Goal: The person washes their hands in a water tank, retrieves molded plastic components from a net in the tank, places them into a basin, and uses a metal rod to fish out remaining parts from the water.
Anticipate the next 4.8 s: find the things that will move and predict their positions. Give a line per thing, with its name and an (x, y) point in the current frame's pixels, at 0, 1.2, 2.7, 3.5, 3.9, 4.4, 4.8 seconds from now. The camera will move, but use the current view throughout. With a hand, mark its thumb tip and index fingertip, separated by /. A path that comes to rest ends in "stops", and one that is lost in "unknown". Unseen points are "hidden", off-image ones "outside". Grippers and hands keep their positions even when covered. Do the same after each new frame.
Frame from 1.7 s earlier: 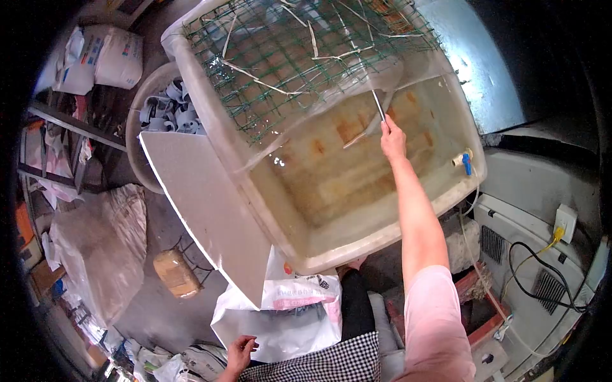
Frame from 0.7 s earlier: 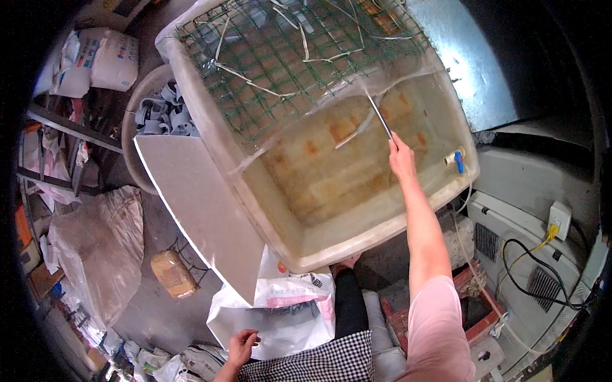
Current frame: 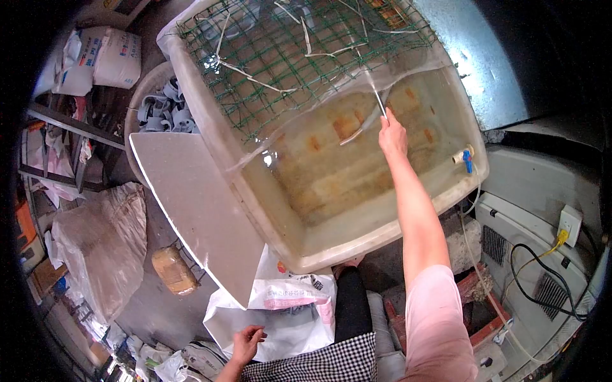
long metal rod: (368, 74) (370, 95) (366, 72) (352, 78) (367, 69) (369, 89) (354, 73)
left hand: (260, 331)/(263, 329) (261, 332)/(264, 329) (268, 330)/(270, 328) (271, 329)/(272, 327) (272, 327)/(274, 325) stops
right hand: (384, 119)/(387, 112) (380, 142)/(384, 134) (383, 118)/(385, 112) (374, 122)/(377, 114) (380, 113)/(384, 106) (391, 136)/(393, 128) (379, 114)/(381, 106)

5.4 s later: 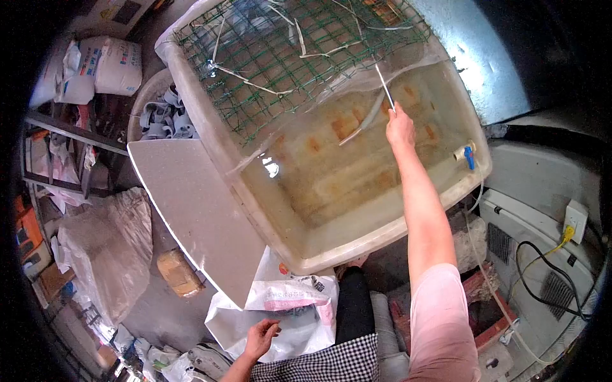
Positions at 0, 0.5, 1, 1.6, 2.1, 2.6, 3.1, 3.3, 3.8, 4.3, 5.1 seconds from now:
long metal rod: (376, 66) (365, 79) (375, 66) (399, 88) (398, 159) (422, 217) (424, 205) (418, 205) (412, 201) (413, 200) (412, 212)
left hand: (275, 326)/(278, 324) (272, 326)/(275, 323) (273, 325)/(275, 323) (265, 334)/(268, 331) (259, 356)/(259, 349) (230, 363)/(230, 358) outside/(306, 375) (310, 379)/(307, 372) (294, 374)/(291, 367) (299, 378)/(295, 371) (295, 381)/(292, 376)
right hand: (392, 111)/(396, 103) (390, 131)/(393, 122) (391, 103)/(394, 96) (438, 174)/(442, 160) (440, 277)/(444, 260) (435, 326)/(442, 309) (448, 313)/(451, 297) (446, 312)/(448, 297) (446, 310)/(448, 295) (449, 313)/(450, 297) (444, 326)/(449, 310)

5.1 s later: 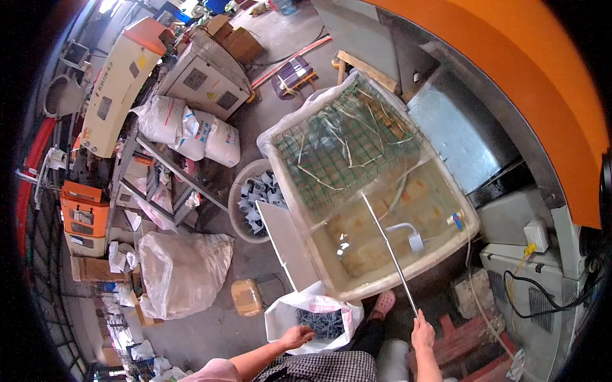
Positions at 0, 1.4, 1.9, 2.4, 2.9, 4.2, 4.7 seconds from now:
long metal rod: (388, 244) (411, 315) (416, 292) (403, 252) (386, 217) (380, 208) (359, 194)
gray molded plastic part with curved stem: (415, 242) (412, 252) (416, 236) (392, 200) hidden hidden hidden
right hand: (417, 320)/(421, 310) outside (416, 353)/(420, 348) (417, 313)/(420, 308) (399, 258)/(402, 254) (406, 249)/(408, 243) (376, 223)/(378, 219)

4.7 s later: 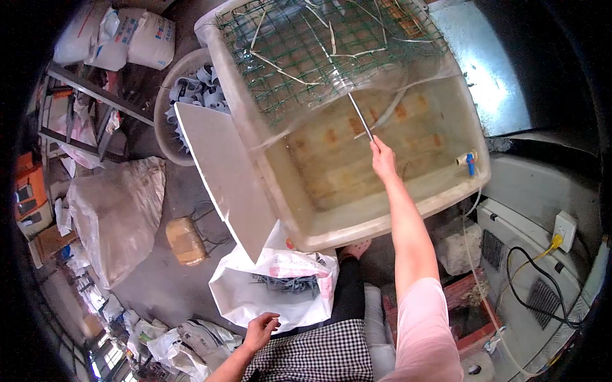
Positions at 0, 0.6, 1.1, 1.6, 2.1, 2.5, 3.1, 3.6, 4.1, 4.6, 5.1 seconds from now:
long metal rod: (350, 95) (366, 138) (330, 124) (307, 98) (379, 176) (430, 242) (379, 125) (372, 128) (383, 146) (369, 140) (369, 140)
left hand: (275, 320)/(277, 317) (275, 330)/(278, 326) (281, 330)/(282, 327) (280, 324)/(282, 321) (302, 336)/(302, 331) (310, 343)/(309, 334) (298, 341)/(296, 334) (295, 345)/(292, 338) (292, 374)/(290, 362) (171, 323)/(171, 318) (160, 337)/(162, 338)
right hand: (373, 144)/(375, 139) (410, 245)/(414, 231) (375, 179)/(375, 170) (339, 141)/(340, 134) (429, 274)/(434, 260) (461, 341)/(464, 328) (419, 245)/(424, 231) (404, 247)/(411, 231) (414, 288)/(419, 282) (411, 365)/(424, 360) (276, 376)/(293, 371)

